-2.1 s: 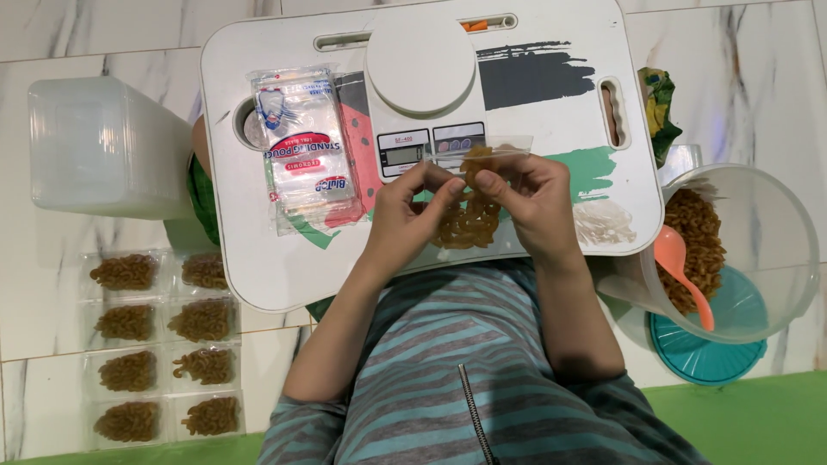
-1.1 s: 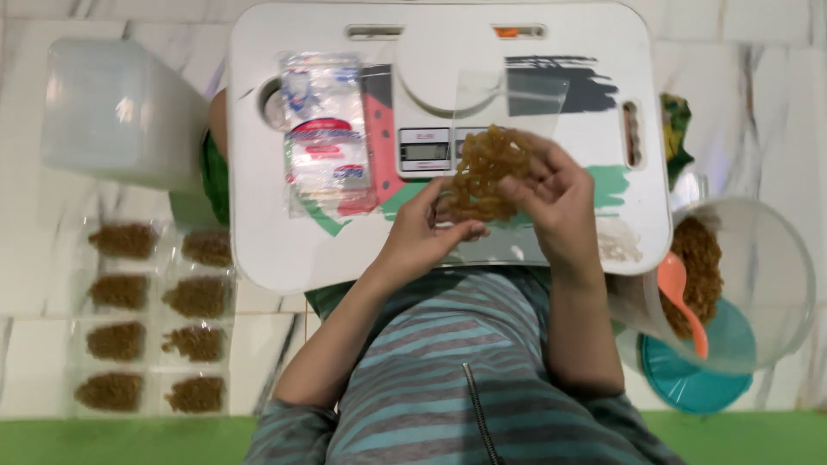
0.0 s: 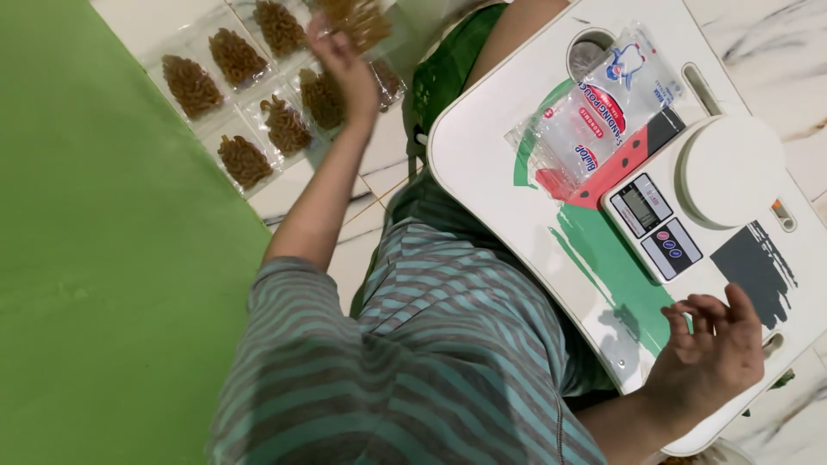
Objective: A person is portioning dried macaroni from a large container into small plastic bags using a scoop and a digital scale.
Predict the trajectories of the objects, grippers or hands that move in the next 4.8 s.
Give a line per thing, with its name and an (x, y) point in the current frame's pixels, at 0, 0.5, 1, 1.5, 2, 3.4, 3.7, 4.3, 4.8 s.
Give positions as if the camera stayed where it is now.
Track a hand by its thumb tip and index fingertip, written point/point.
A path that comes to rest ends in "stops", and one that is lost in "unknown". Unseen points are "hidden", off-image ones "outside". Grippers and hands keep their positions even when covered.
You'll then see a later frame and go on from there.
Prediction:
clear plastic bag of macaroni: (351, 18) (287, 120) stops
clear plastic zip pouch: hidden hidden hidden hidden hidden hidden hidden (633, 199) (746, 316)
left hand: (345, 44)/(319, 16) (292, 148)/(263, 129) (291, 146)/(264, 135) (297, 68)/(282, 63) (541, 168)/(578, 86) (554, 175)/(583, 123) (552, 173)/(581, 125) (559, 176)/(578, 131) (641, 241)/(671, 201)
right hand: (736, 322)/(739, 291) (772, 339)/(748, 308) (775, 342)/(751, 311) (708, 293)/(702, 278) (569, 178)/(568, 161) (585, 176)/(607, 143) (586, 183)/(586, 162) (659, 231)/(648, 219) (795, 340)/(764, 312)

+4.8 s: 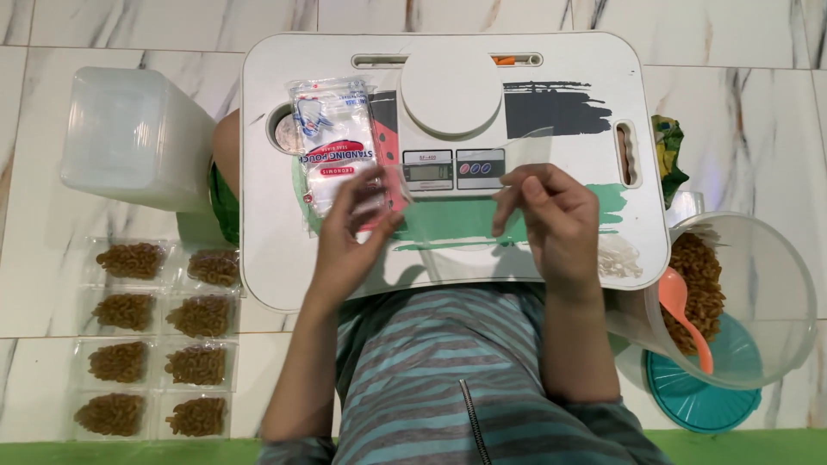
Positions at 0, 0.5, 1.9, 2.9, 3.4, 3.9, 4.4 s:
clear plastic zip pouch: (498, 194) (455, 213) (454, 171) (455, 169) (462, 162) (492, 161) (491, 212)
left hand: (405, 219)/(388, 179) (453, 232)/(442, 225) (478, 232)/(472, 234) (492, 226)/(483, 243) (492, 217)/(479, 238) (509, 231)/(488, 233) (440, 187)/(421, 168)
right hand: (530, 178)/(504, 178) (464, 232)/(472, 203) (477, 231)/(478, 228) (516, 218)/(517, 215) (498, 205)/(482, 179) (492, 197)/(515, 156) (508, 267)/(516, 201)

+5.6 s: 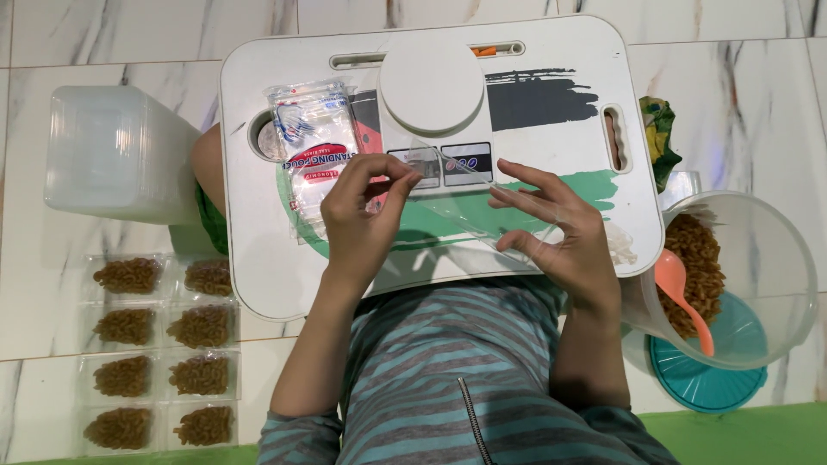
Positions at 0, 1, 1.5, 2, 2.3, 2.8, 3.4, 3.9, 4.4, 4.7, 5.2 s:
clear plastic zip pouch: (468, 203) (471, 214) (472, 208) (477, 219) (476, 220) (472, 214) (465, 210) (463, 212) (475, 206) stops
left hand: (417, 171)/(408, 171) (421, 195)/(402, 183) (421, 182)/(415, 177) (414, 204)/(421, 196) (409, 203)/(418, 200) (418, 198)/(418, 188) (407, 187)/(401, 186) (402, 179)/(402, 181) (425, 202)/(417, 190) (415, 202)/(412, 195) (413, 200)/(411, 193)
right hand: (485, 248)/(490, 187) (496, 262)/(491, 203) (488, 252)/(489, 198) (502, 265)/(495, 208) (506, 264)/(497, 209) (500, 261)/(496, 203) (493, 256)/(492, 199) (489, 256)/(488, 198) (505, 252)/(506, 187) (499, 252)/(500, 188) (507, 256)/(504, 189)

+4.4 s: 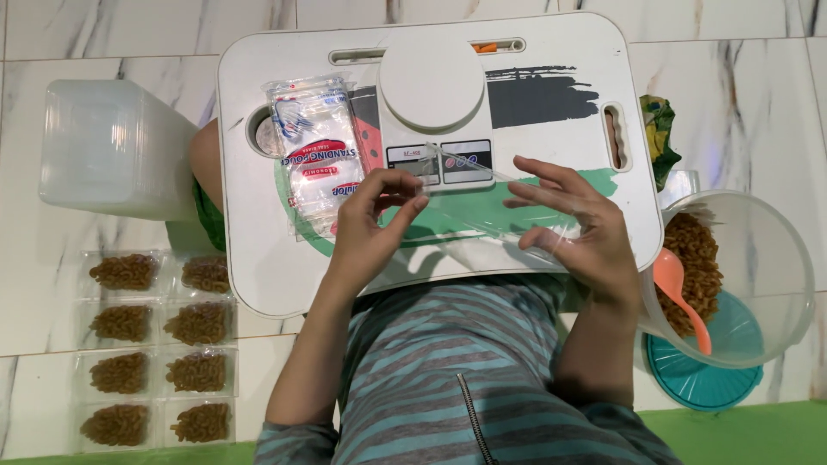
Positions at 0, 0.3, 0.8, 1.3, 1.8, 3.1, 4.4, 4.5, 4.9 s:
clear plastic zip pouch: (478, 201) (476, 201) (476, 201) (459, 210) (447, 208) (475, 216) (397, 200) stops
orange plastic scoop: (671, 283) (671, 283) (671, 283) (671, 283) (671, 283) (671, 283) (671, 261) (684, 261) (691, 252)
left hand: (428, 198)/(420, 185) (417, 197)/(414, 190) (416, 195)/(414, 188) (413, 207)/(408, 202) (383, 171)/(382, 167) (476, 231)/(490, 179) (451, 223)/(450, 175) (451, 224)/(446, 175) (454, 231)/(451, 175)
right hand: (508, 248)/(510, 183) (502, 248)/(503, 184) (510, 252)/(508, 185) (528, 206)/(475, 213) (506, 230)/(484, 217) (470, 227)/(475, 193) (677, 294)/(677, 304) (695, 289)/(697, 301) (697, 284)/(689, 285)

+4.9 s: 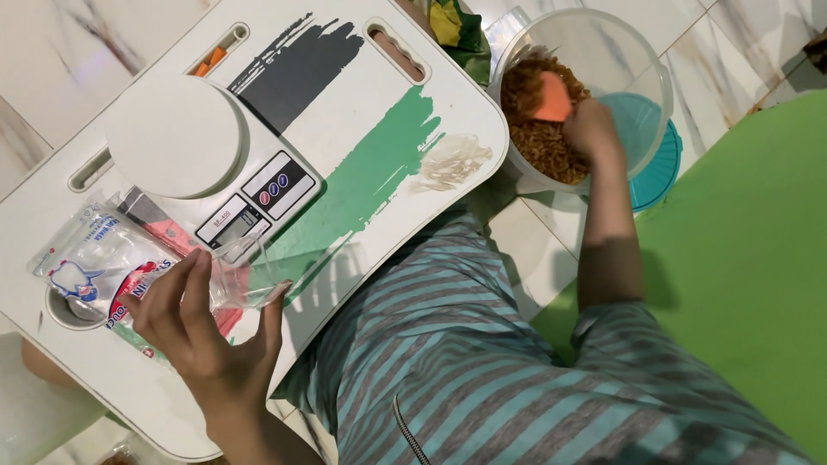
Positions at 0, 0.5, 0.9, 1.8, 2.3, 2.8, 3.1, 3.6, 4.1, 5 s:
clear plastic zip pouch: (235, 279) (238, 285) (259, 291) (304, 243) (277, 213) (166, 129) (185, 119) (172, 128) stops
orange plastic scoop: (554, 101) (532, 110) (557, 100) (330, 206) (269, 169) (392, 149) (386, 174) (368, 213) (359, 230) (363, 230)
left hand: (281, 285)/(208, 260) (284, 293)/(205, 265) (296, 289)/(233, 252) (339, 259)/(277, 201) (318, 232)/(235, 183) (226, 101)/(171, 48) (253, 103)/(169, 43) (35, 169)/outside (49, 172)/outside (49, 177)/(36, 183)
right hand: (577, 125)/(573, 129) (561, 130)/(556, 147) (596, 118)/(592, 134) (384, 142)/(397, 141) (367, 151)/(362, 145) (466, 113)/(461, 109) (449, 139)/(445, 135) (423, 184)/(417, 182) (406, 198)/(407, 199) (412, 195)/(413, 199)

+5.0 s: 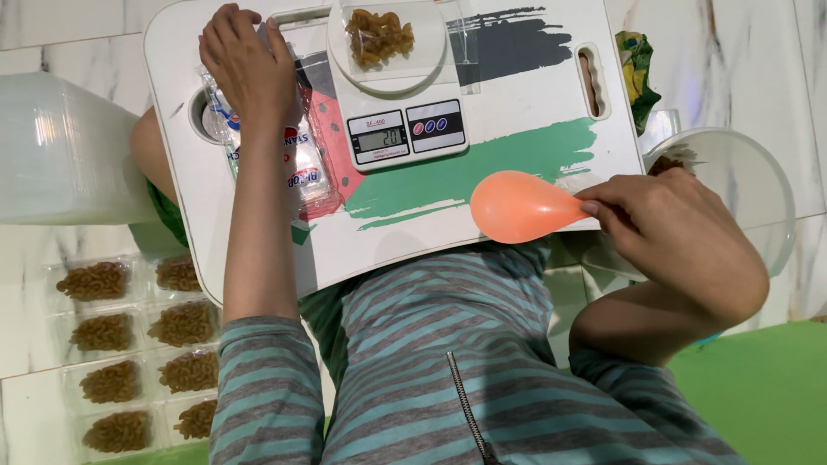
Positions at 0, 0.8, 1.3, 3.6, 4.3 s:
clear plastic zip pouch: (393, 41) (393, 41) (393, 41) (467, 17) (401, 35)
orange plastic scoop: (525, 208) (555, 200) (737, 227) outside (609, 26)
left hand: (271, 23)/(258, 22) (272, 23)/(263, 25) (272, 33)/(264, 31) (514, 53)/outside (462, 86)/outside
right hand: (598, 202)/(587, 206) (631, 208)/(619, 209) (783, 267)/(773, 276) outside (708, 28)/(707, 13)

